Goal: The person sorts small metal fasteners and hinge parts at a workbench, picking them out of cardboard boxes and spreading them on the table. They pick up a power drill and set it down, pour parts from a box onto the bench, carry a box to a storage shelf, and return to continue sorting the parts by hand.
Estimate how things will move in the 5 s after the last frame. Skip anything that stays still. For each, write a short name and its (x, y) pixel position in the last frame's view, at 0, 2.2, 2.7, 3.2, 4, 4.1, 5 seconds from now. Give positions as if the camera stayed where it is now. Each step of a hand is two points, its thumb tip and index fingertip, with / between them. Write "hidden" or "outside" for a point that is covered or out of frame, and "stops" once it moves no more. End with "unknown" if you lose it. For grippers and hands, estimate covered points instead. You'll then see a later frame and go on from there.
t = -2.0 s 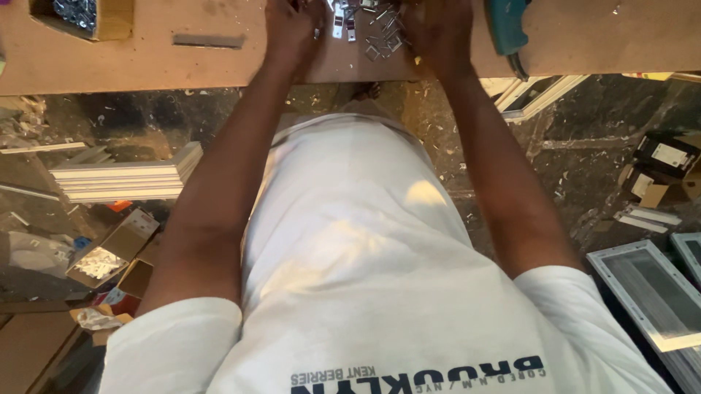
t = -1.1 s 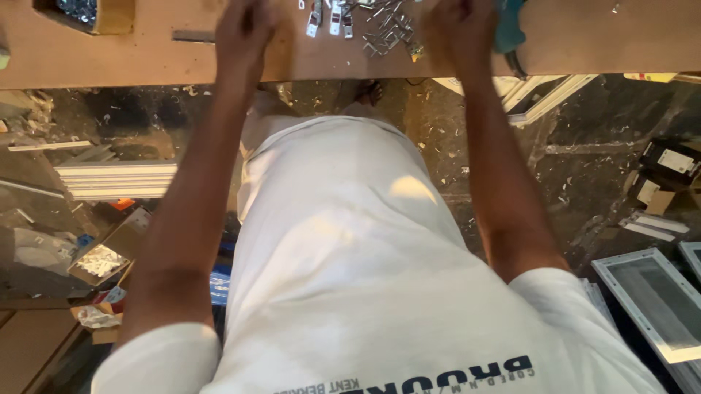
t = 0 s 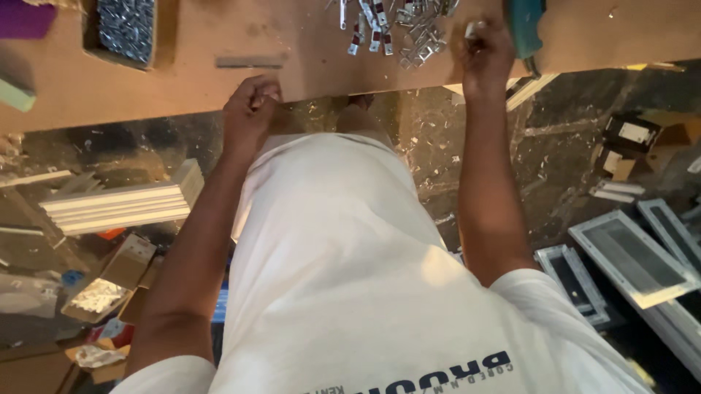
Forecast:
left hand: (271, 96)/(272, 77) (320, 94)/(316, 75) (316, 107)/(312, 91) (335, 101)/(331, 87) (332, 118)/(329, 107) (332, 117)/(329, 105) (342, 112)/(340, 99)

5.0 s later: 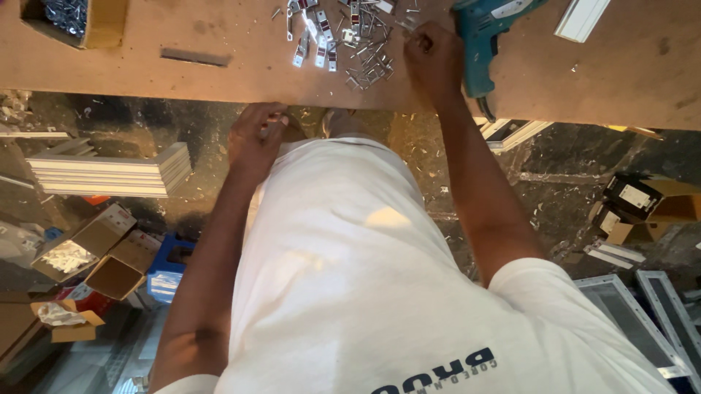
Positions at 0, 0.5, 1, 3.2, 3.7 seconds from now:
left hand: (285, 121)/(284, 108) (286, 119)/(284, 107) (279, 127)/(276, 113) (282, 123)/(279, 108) (295, 108)/(293, 92)

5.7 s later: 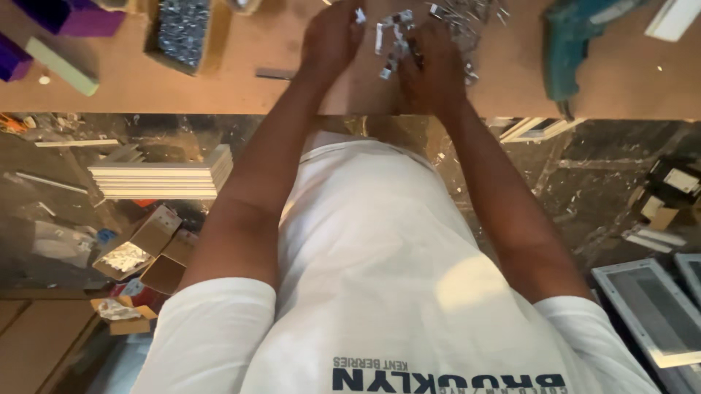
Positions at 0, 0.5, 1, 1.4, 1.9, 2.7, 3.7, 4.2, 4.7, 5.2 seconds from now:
bunch of small metal latch parts: (396, 42) (396, 42) (396, 42) (396, 42) (396, 42) (448, 84) (485, 61) (504, 49) (475, 61) (469, 73)
left hand: (369, 15)/outside (364, 2)/(364, 6) (411, 44)/(403, 32) (406, 48)/(396, 39) (390, 34)/(385, 43) (394, 52)/(391, 35) unknown

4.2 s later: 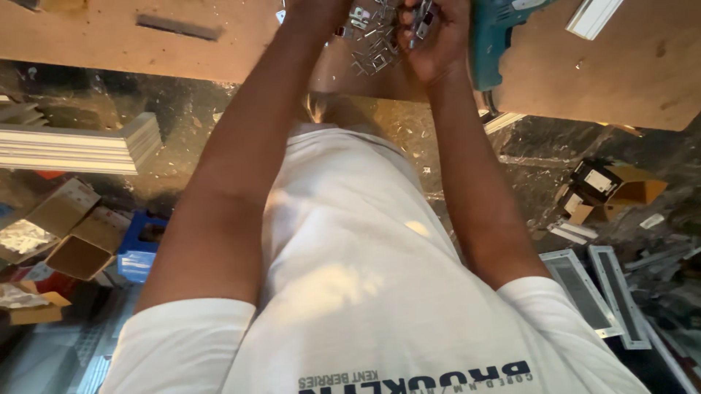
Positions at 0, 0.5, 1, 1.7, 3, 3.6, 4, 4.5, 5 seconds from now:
bunch of small metal latch parts: (422, 22) (392, 32) (391, 48) (394, 65) (411, 58) hidden hidden hidden hidden
right hand: outside outside (411, 7)/(388, 16) (412, 39)/(394, 42) (420, 46)/(402, 46) (325, 62)/(310, 65) (259, 84)/(244, 96) (158, 185)/(160, 201) (111, 188)/(100, 201)

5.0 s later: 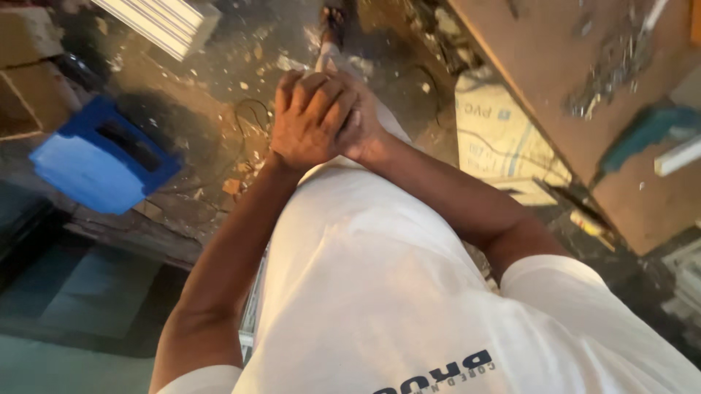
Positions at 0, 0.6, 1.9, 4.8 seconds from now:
left hand: (356, 112)/(351, 91) outside outside unknown
right hand: (336, 74)/(325, 80) outside outside unknown

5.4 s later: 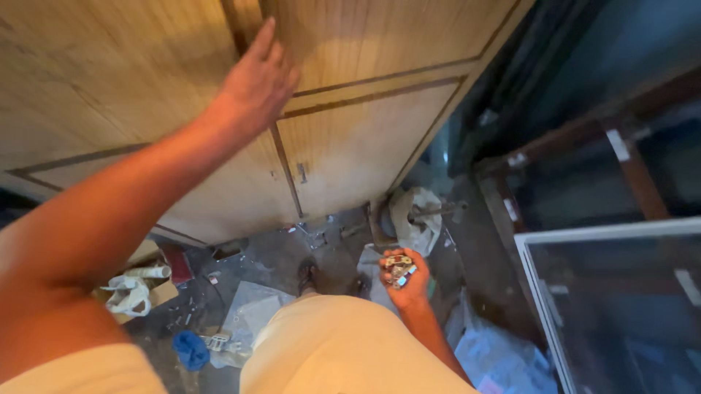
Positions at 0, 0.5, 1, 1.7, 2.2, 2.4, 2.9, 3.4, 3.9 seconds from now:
bunch of small metal latch parts: (400, 269) (400, 256) (402, 251) (340, 244) (361, 182) (362, 186) (368, 182) (409, 119) (295, 40)
wooden cabinet door: (126, 71) outside outside stops
wooden cabinet door: (389, 38) (389, 38) (384, 40) (445, 119) (453, 91) stops
large open cardboard box: hidden hidden hidden outside (321, 7) (322, 27) (321, 37) (318, 41) (308, 41)
left hand: (281, 88)/(280, 70) (293, 227)/(255, 233) (287, 64)/(227, 25) (349, 138)/(361, 95) (311, 93)/(317, 53) (309, 106)/(322, 64) (316, 104)/(328, 72) (311, 114)/(326, 84) (310, 121)/(323, 91)
right hand: (409, 251)/(399, 255) (403, 236)/(398, 242) (406, 232)/(399, 237) (350, 214)/(344, 221) (366, 151)/(353, 142) (368, 157)/(353, 148) (379, 153)/(364, 161) (439, 103)/(414, 100) (395, 56)/(367, 26)

